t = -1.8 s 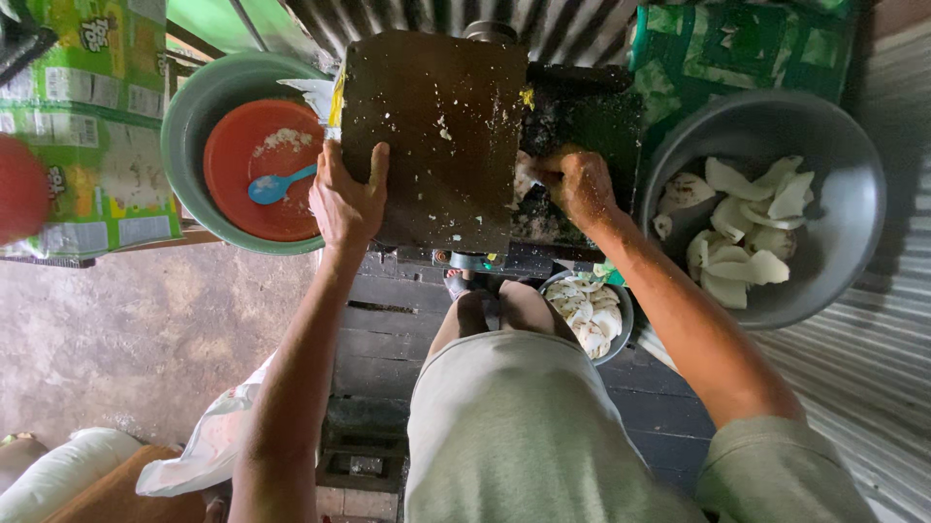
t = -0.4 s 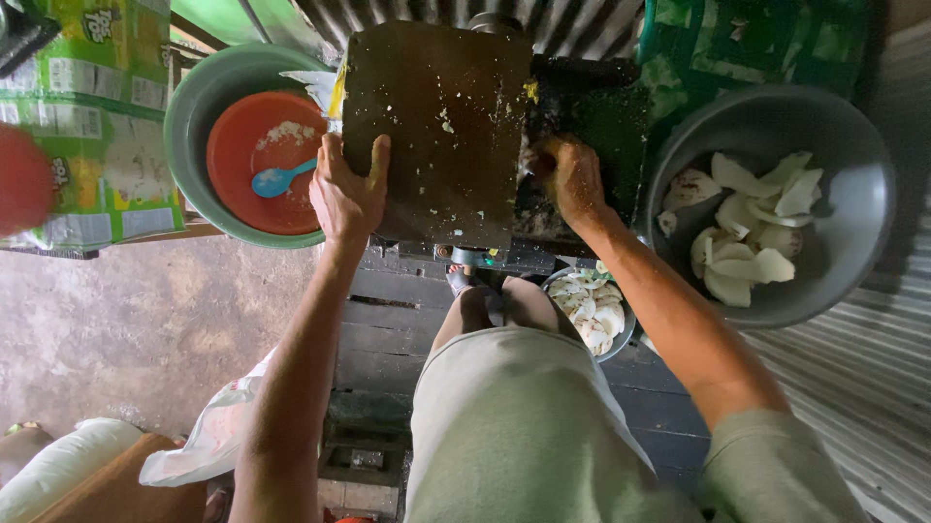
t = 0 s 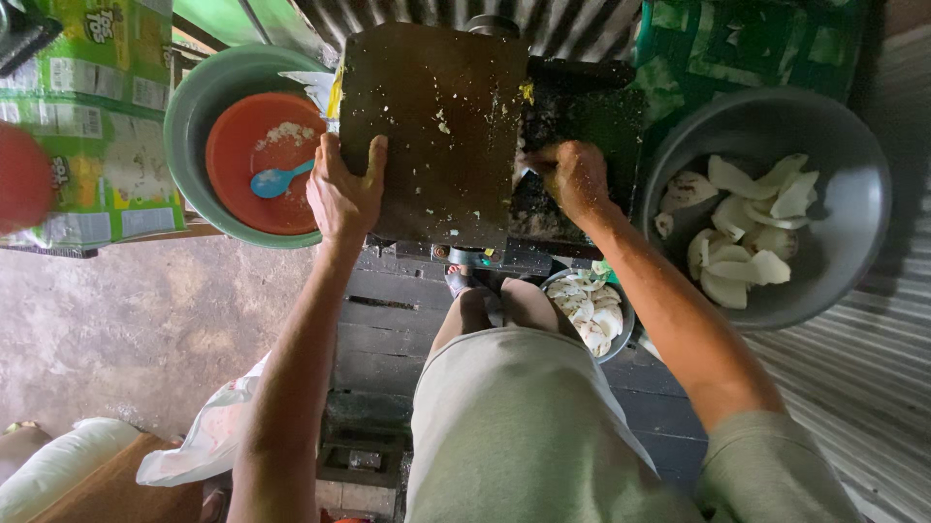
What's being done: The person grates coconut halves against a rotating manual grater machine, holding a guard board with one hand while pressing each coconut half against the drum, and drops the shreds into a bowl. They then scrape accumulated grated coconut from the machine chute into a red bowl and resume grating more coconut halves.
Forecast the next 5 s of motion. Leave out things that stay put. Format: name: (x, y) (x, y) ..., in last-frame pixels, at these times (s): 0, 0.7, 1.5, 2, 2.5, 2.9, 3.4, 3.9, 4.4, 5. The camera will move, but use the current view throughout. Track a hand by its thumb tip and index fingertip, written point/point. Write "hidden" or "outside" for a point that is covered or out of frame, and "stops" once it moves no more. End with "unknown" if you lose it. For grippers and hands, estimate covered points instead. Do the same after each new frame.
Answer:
red plastic bowl: (268, 161) (268, 161) (268, 161) (268, 161) (268, 161) (268, 161) (268, 161) (279, 165) (185, 100) (100, 3)
blue plastic spoon: (281, 179) (281, 179) (281, 179) (281, 179) (281, 179) (281, 179) (281, 179) (281, 179) (244, 133) (315, 202)
small coconut piece: (522, 164) (522, 161) (526, 152) (568, 121) (508, 230) (358, 265) (309, 244) hidden hidden hidden
left hand: (382, 141)/(345, 144) (381, 136)/(342, 141) (376, 134)/(339, 139) (329, 155)/(282, 138) (289, 272)/(270, 269) (273, 237)/(253, 235) (251, 162)/(219, 133) (243, 153)/(248, 142) (125, 109)/(127, 104) (36, 43)/(27, 34)
right hand: (539, 167)/(528, 158) (533, 160)/(531, 157) (525, 156)/(522, 155) (567, 116)/(565, 104) (508, 233)/(510, 224) (365, 267)/(355, 258) (304, 243)/(306, 235) (300, 180)/(302, 157) (239, 174)/(244, 160) (309, 239)/(318, 227)

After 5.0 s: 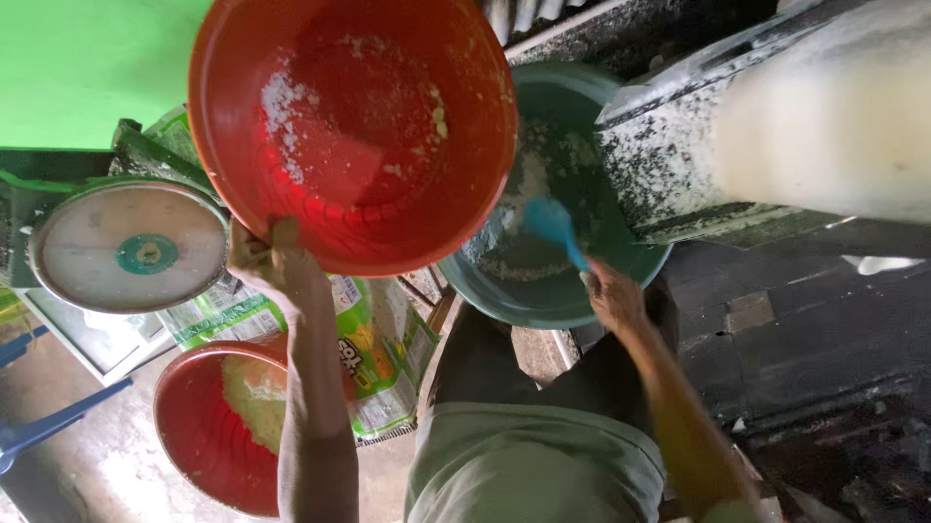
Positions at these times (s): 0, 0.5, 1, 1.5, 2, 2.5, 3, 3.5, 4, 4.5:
red plastic bowl: (354, 119) (336, 129) (334, 123) (347, 102) (342, 96) (334, 97) (430, 110) (367, 85) (352, 92) (350, 74)
blue plastic spoon: (559, 232) (558, 197) (490, 228) (587, 209) (496, 196) (500, 231) (585, 177) (544, 258) (545, 151) (586, 192)
left hand: (285, 222)/(275, 217) (279, 226)/(271, 221) (285, 223)/(270, 204) (294, 199)/(286, 186) (293, 198)/(291, 197) (287, 205)/(281, 197) (354, 199)/(355, 203) (305, 176)/(305, 173) (302, 178)/(295, 174) (307, 176)/(276, 143)
right hand: (583, 278)/(579, 259) (584, 230)/(580, 217) (526, 215)/(532, 221) (574, 236)/(574, 225) (499, 203)/(498, 190) (519, 268)/(511, 248) (594, 256)/(599, 208) (590, 281)/(579, 267) (544, 178)/(548, 172) (564, 214)/(568, 210)

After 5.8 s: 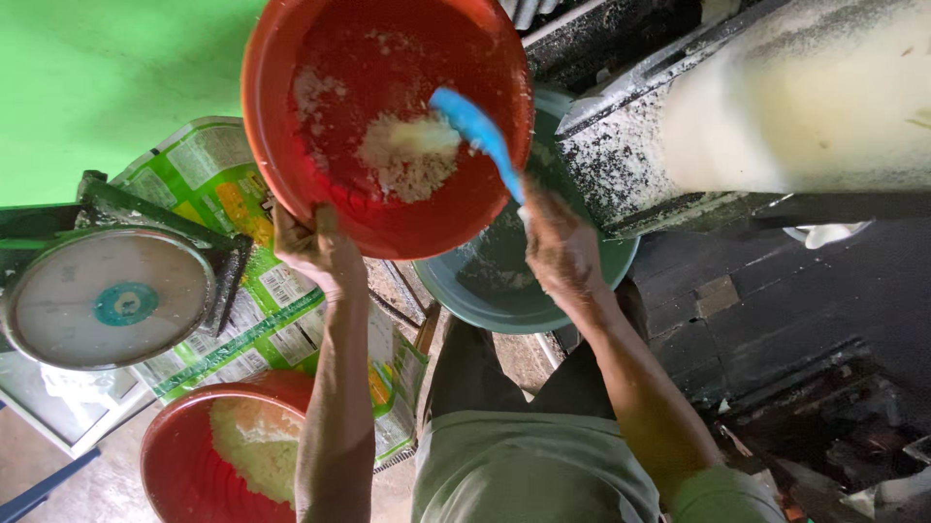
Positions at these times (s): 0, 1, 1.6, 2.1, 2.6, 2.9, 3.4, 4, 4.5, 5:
red plastic bowl: (387, 116) (311, 137) (313, 130) (318, 136) (372, 141) (463, 202) (513, 229) stops
blue plastic spoon: (482, 134) (499, 253) (560, 203) (464, 235) (507, 285) (578, 277) (569, 253) (604, 277) (665, 297) (759, 264)
translucent plastic chute flap: (797, 109) (797, 109) (797, 109) (797, 109) (797, 109) (797, 109) (797, 109) (797, 109) (737, 126) (713, 132)
left hand: (317, 206)/(320, 202) (273, 235)/(257, 220) (277, 230)/(262, 218) (278, 234)/(264, 218) (301, 237)/(300, 224) (387, 229)/(390, 235) (476, 215)/(454, 212) (650, 161)/(639, 162) (677, 180)/(659, 177) (597, 223)/(576, 218)
right hand: (533, 218)/(533, 176) (504, 285)/(505, 288) (545, 219)/(542, 225) (490, 255)/(481, 242) (549, 314)/(532, 298) (618, 321)/(604, 323) (586, 298)/(587, 269) (615, 322)/(619, 292) (680, 358)/(686, 330) (775, 294)/(741, 270)

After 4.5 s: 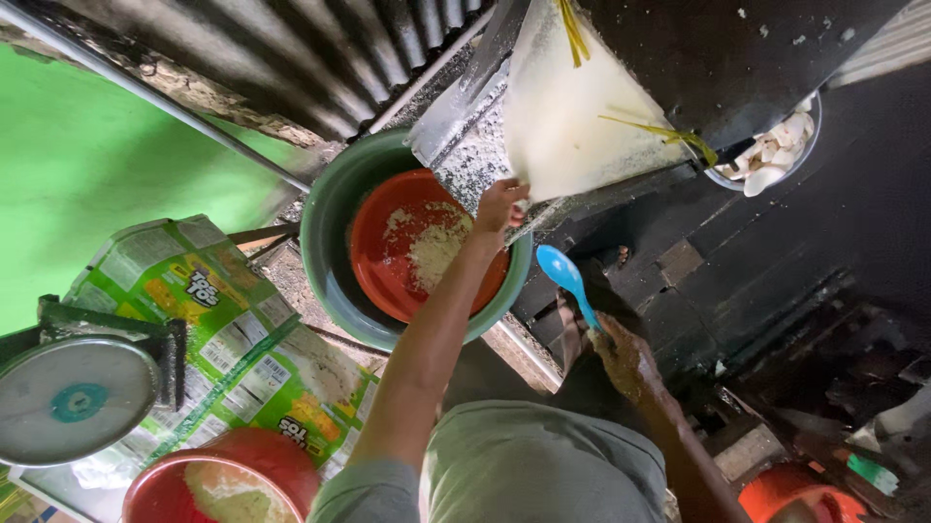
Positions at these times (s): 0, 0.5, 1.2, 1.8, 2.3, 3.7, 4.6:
blue plastic spoon: (569, 282) (596, 241) (530, 259) (558, 227) (543, 213) hidden hidden
translucent plastic chute flap: (585, 113) (544, 129) (553, 129) (549, 135) (551, 131) (554, 140) (559, 155)
left hand: (537, 177)/(531, 175) (468, 234)/(451, 233) (476, 235)/(450, 204) (469, 239)/(447, 209) (479, 235)/(455, 201) (465, 248)/(443, 213) (463, 253)/(444, 216)
right hand: (593, 335)/(595, 308) (607, 266)/(591, 248) (530, 311)/(533, 275) (555, 243)/(555, 226) (543, 251)/(546, 214) (494, 257)/(497, 241) (472, 213)/(477, 204)

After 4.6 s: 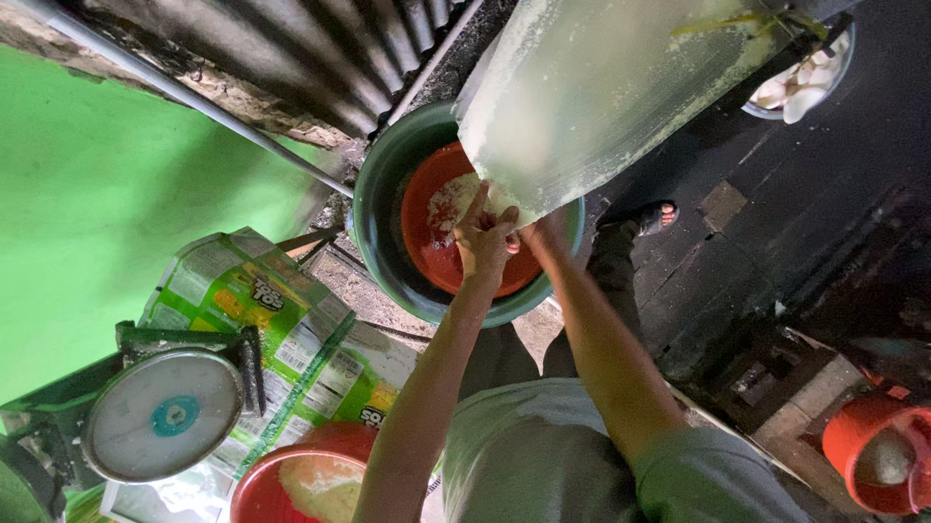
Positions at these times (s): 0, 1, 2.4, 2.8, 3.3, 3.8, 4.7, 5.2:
translucent plastic chute flap: (599, 94) (599, 78) (607, 66) (611, 64) (609, 65) (608, 61) (609, 61) (607, 43)
left hand: (518, 209)/(491, 176) (519, 199)/(490, 165) (520, 194)/(493, 161) (522, 193)/(494, 161) (519, 193)/(492, 159) (515, 194)/(489, 159) (523, 189)/(490, 154) (515, 187)/(503, 175)
right hand: (519, 169)/(520, 161) (573, 60)/(573, 57) (564, 73)/(563, 61) (518, 174)/(523, 157) (568, 53)/(584, 33) (522, 158)/(545, 135) (526, 121)/(544, 108) (496, 262)/(498, 236)

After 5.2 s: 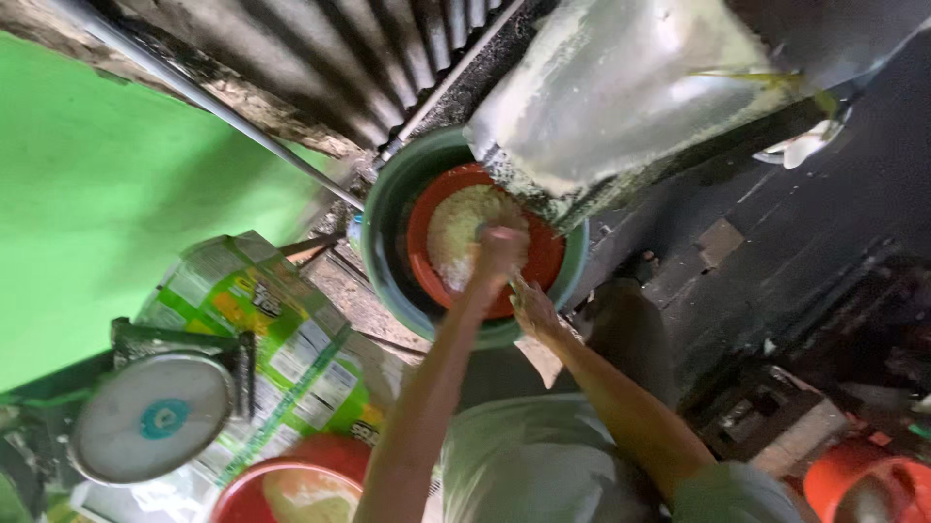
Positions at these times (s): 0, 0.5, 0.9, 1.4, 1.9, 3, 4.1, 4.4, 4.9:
left hand: (524, 217)/(512, 204) outside outside outside outside outside outside outside/(628, 1) outside
right hand: (499, 287)/(502, 262) (605, 265)/(583, 240) outside outside outside outside outside outside outside

